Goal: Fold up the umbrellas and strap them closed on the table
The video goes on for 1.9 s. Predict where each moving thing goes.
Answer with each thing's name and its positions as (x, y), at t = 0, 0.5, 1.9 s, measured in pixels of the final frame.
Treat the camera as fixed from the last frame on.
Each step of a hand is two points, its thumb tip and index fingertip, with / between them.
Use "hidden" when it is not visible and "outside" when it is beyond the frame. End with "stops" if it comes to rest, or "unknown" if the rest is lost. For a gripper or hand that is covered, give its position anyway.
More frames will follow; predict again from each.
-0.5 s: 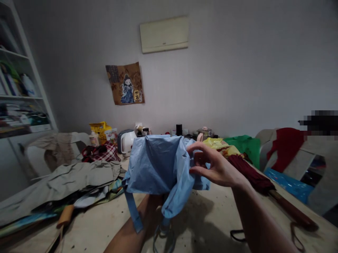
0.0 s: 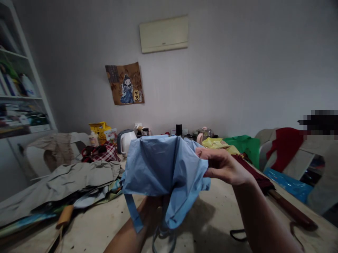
light blue folding umbrella: (165, 172) (158, 165) (148, 158)
right hand: (202, 174)/(203, 172) (210, 149)/(211, 139) (183, 160)/(179, 160)

